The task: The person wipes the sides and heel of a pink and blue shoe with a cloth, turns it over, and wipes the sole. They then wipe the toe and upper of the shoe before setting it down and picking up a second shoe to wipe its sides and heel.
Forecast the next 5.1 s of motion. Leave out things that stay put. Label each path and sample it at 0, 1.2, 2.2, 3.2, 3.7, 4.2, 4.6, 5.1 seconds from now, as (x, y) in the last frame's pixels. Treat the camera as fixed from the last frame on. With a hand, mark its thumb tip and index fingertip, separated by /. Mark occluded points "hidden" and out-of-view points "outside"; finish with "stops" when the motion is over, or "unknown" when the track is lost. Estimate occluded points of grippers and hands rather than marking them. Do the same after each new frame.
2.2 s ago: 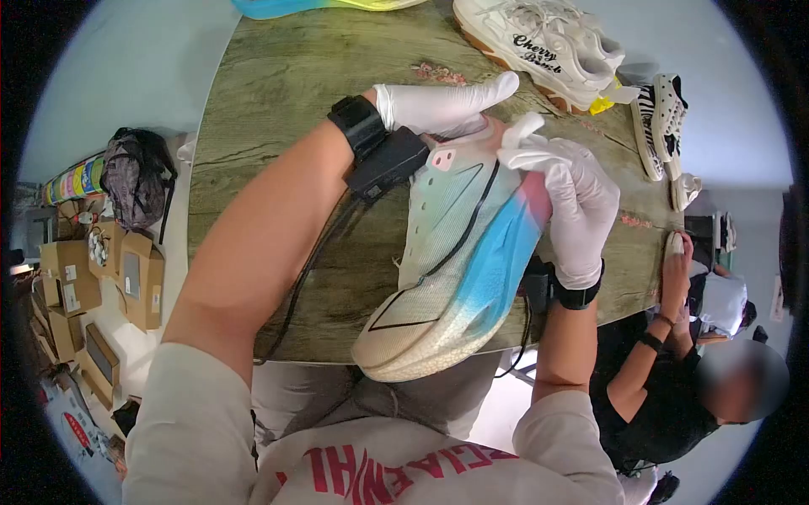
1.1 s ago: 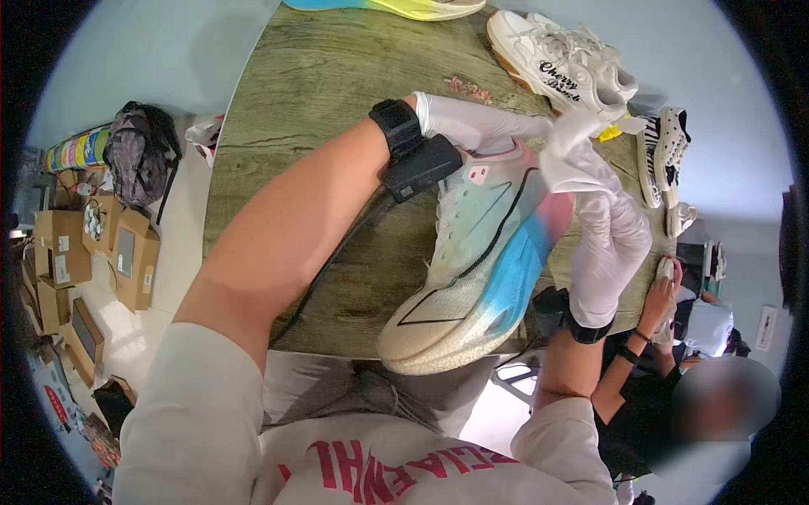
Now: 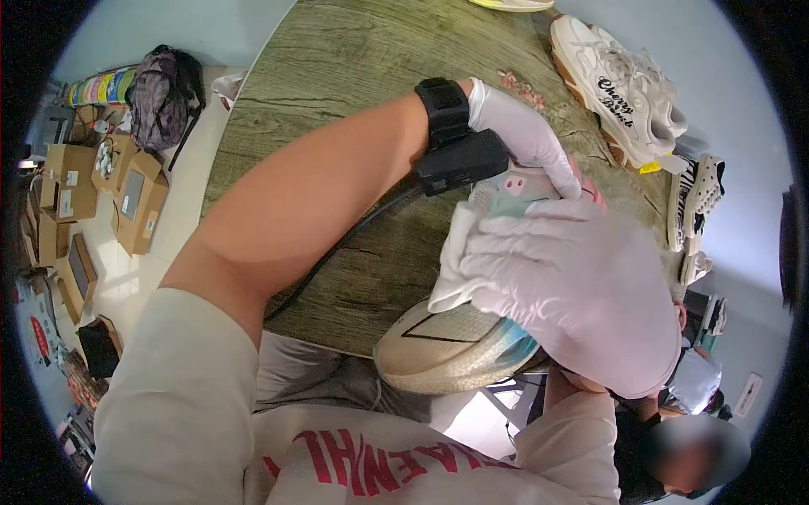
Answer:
pink and blue running shoe: (478, 322) (483, 314) (510, 277) (499, 280) (496, 290) (496, 306) (492, 322) (505, 308)
white wiping cloth: (453, 259) (439, 250) (527, 100) (471, 210) (463, 226) (466, 252) (460, 284) (486, 255)
left hand: (573, 196)/(558, 206) (553, 187)/(551, 194) (575, 185)/(565, 201) (540, 150)/(555, 161) (546, 165)/(562, 171) (551, 163)/(564, 165) (563, 180)/(570, 190) (559, 176)/(575, 185)
right hand: (497, 286)/(494, 261) (486, 267)/(471, 248) (586, 121)/(568, 106) (501, 207)/(499, 197) (491, 237)/(490, 220) (486, 235)/(494, 223) (487, 263)/(480, 253) (500, 240)/(504, 234)

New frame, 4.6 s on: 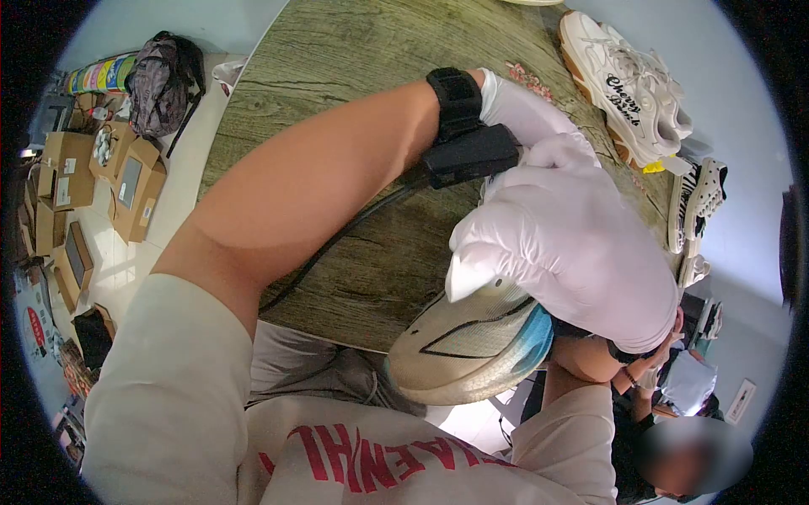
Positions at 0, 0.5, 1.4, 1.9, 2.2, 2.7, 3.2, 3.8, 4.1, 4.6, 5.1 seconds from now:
pink and blue running shoe: (493, 316) (506, 302) (513, 289) (500, 290) (502, 296) (484, 329) (483, 333) (503, 290) (500, 287) (502, 287) (512, 284)
white wiping cloth: (465, 275) (494, 245) (582, 103) (495, 185) (511, 226) (491, 259) (473, 258) (643, 142) (584, 197) (606, 216) (628, 157)
left hand: (569, 174)/(575, 185) (565, 171)/(579, 180) (562, 187)/(562, 198) (547, 173)/(548, 179) (549, 171)/(550, 179) (522, 171)/(534, 175) (540, 187)/(552, 190) (570, 197)/(563, 204) (553, 190)/(547, 207) (574, 205)/(554, 216) (559, 232)/(521, 218)
right hand: (494, 254)/(487, 243) (510, 229)/(513, 225) (638, 77)/(612, 69) (534, 168)/(529, 167) (526, 218)/(523, 203) (503, 262)/(516, 253) (501, 257)/(497, 241) (681, 121)/(668, 111) (604, 180)/(613, 176) (613, 215)/(623, 195) (638, 145)/(644, 150)

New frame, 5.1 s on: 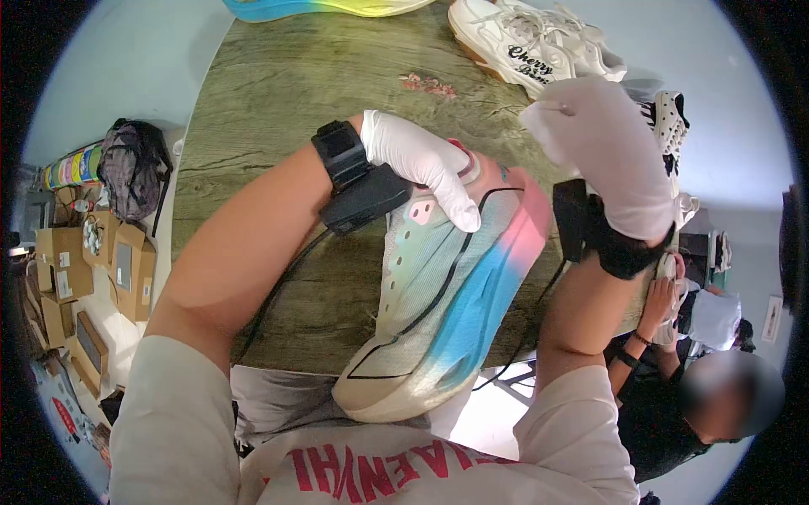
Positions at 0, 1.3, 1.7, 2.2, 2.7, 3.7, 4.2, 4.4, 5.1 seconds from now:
pink and blue running shoe: (445, 290) (443, 288) (444, 289) (442, 290) (443, 287) (441, 292) (442, 296) (440, 280) (390, 141)
white wiping cloth: (544, 124) (469, 143) (472, 159) (468, 170) (551, 69) (464, 164) (467, 180) (620, 111) (733, 149)
left hand: (477, 228)/(442, 224) (486, 234)/(460, 222) (483, 234)/(466, 208) (476, 237)/(470, 225) (473, 239)/(446, 226) (485, 232)/(479, 222) (471, 232)/(454, 228) (483, 222)/(477, 212) (374, 214)/(380, 156)
right hand: (548, 107)/(561, 109) (498, 163)/(483, 150) (506, 163)/(486, 154) (501, 176)/(489, 165) (565, 55)/(555, 53) (494, 162)/(489, 156) (504, 173)/(498, 166) (642, 79)/(630, 67) (764, 156)/(744, 129)

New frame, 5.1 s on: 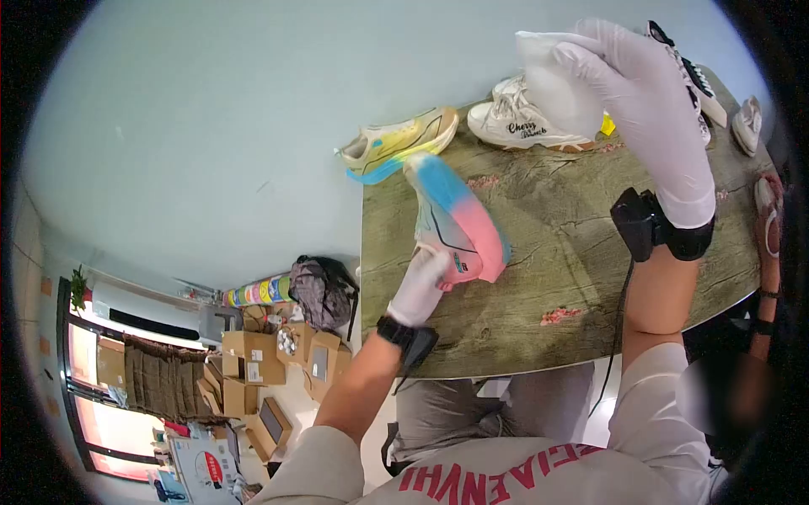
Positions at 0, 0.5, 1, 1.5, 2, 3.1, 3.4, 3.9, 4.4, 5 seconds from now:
pink and blue running shoe: (458, 223) (430, 130) (407, 126) (405, 122) (402, 103) (304, 144) (325, 141) (373, 125) (359, 126) (382, 156)
white wiping cloth: (556, 82) (513, 74) (507, 68) (474, 59) (411, 134) (403, 191) (440, 98) (428, 125) (415, 172) (435, 145)
left hand: (458, 262)/(461, 234) (468, 187)/(466, 184) (332, 189)/(388, 140) (436, 199)/(459, 171) (391, 156)/(408, 123) (261, 193)/(286, 148) (264, 197)/(322, 149) (314, 192)/(355, 153) (292, 175)/(367, 119) (390, 172)/(413, 154)
right hand: (565, 48)/(564, 48) (527, 50)/(535, 47) (547, 34)/(524, 31) (484, 116)/(484, 57) (450, 177)/(425, 143) (432, 219)/(412, 196) (492, 182)/(461, 132) (461, 156)/(436, 109) (445, 212)/(417, 183) (487, 196)/(454, 167)

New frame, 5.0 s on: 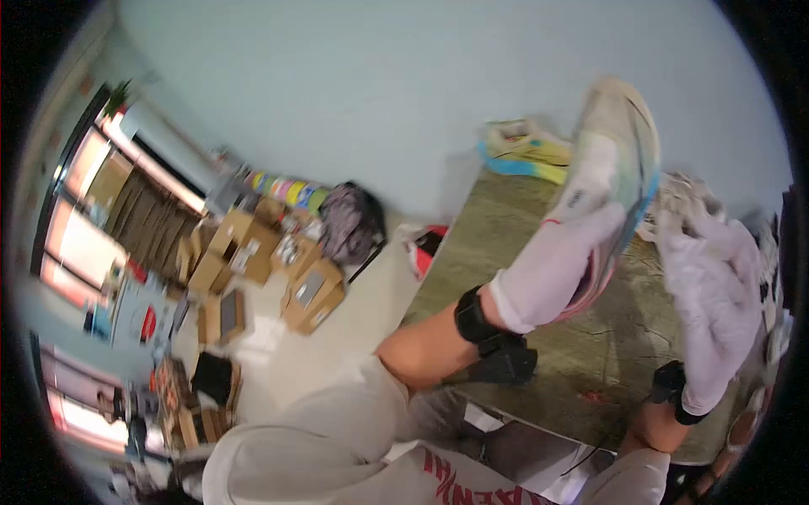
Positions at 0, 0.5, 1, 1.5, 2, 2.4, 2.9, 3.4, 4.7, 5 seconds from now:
pink and blue running shoe: (607, 183) (519, 263) (502, 316) (518, 342) (493, 322) (500, 330) (509, 322) (509, 316) (524, 333) (526, 337)
white wiping cloth: (676, 227) (647, 254) (597, 401) (616, 384) (670, 364) (584, 325) (626, 351) (559, 322) (552, 364) (558, 367)
left hand: (613, 207)/(627, 202) (514, 287)/(532, 300) (497, 378)/(505, 339) (465, 352)/(511, 314) (500, 385)/(509, 364) (506, 387)/(517, 366) (501, 379)/(513, 353) (495, 369)/(504, 337) (485, 404)/(501, 339) (482, 398)/(493, 329)
right hand: (680, 295)/(682, 260) (661, 276)/(656, 249) (615, 407)/(616, 391) (629, 404)/(620, 376) (659, 387)/(682, 359) (587, 342)/(587, 313) (615, 366)/(643, 340) (573, 348)/(562, 315) (560, 382)/(580, 320) (567, 389)/(581, 330)

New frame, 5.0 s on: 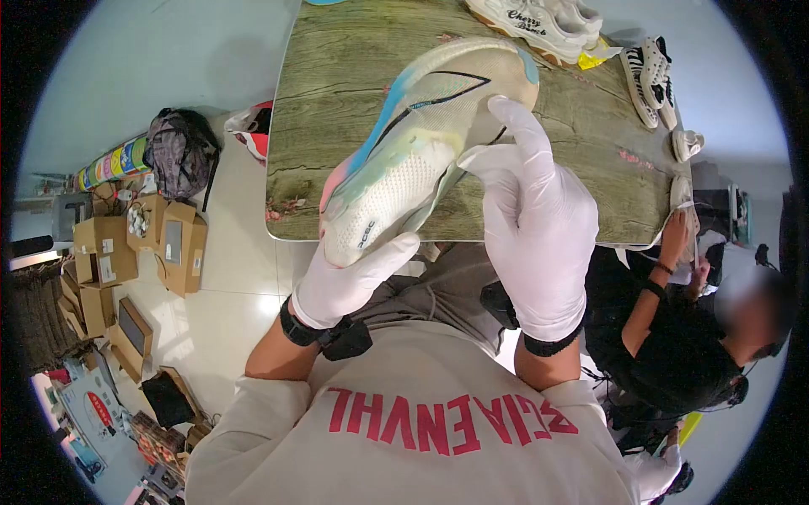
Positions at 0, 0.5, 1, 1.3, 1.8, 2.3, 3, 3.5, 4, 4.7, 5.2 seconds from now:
pink and blue running shoe: (423, 145) (418, 140) (424, 146) (427, 147) (428, 148) (426, 144) (445, 159) (463, 167) (427, 150) (430, 164) (431, 146)
white wiping cloth: (487, 162) (474, 173) (485, 172) (484, 174) (487, 176) (471, 191) (559, 220) (581, 226) (569, 174) (517, 91) (521, 98)
left hand: (407, 239)/(377, 153) (402, 237)/(395, 171) (408, 242)/(381, 161) (417, 245)/(412, 172) (418, 248)/(401, 161) (407, 238)/(398, 177) (362, 258)/(369, 203) (349, 278)/(383, 202) (364, 197)/(401, 157) (366, 205)/(377, 176) (365, 186)/(380, 159)
right hand: (506, 187)/(503, 105) (501, 202)/(492, 133) (504, 191)/(511, 104) (512, 187)/(508, 105) (516, 200)/(513, 115) (500, 207)/(490, 133) (608, 231)/(602, 205) (620, 232)/(612, 206) (587, 192)/(592, 167) (543, 127)/(537, 76) (541, 132)/(533, 86)

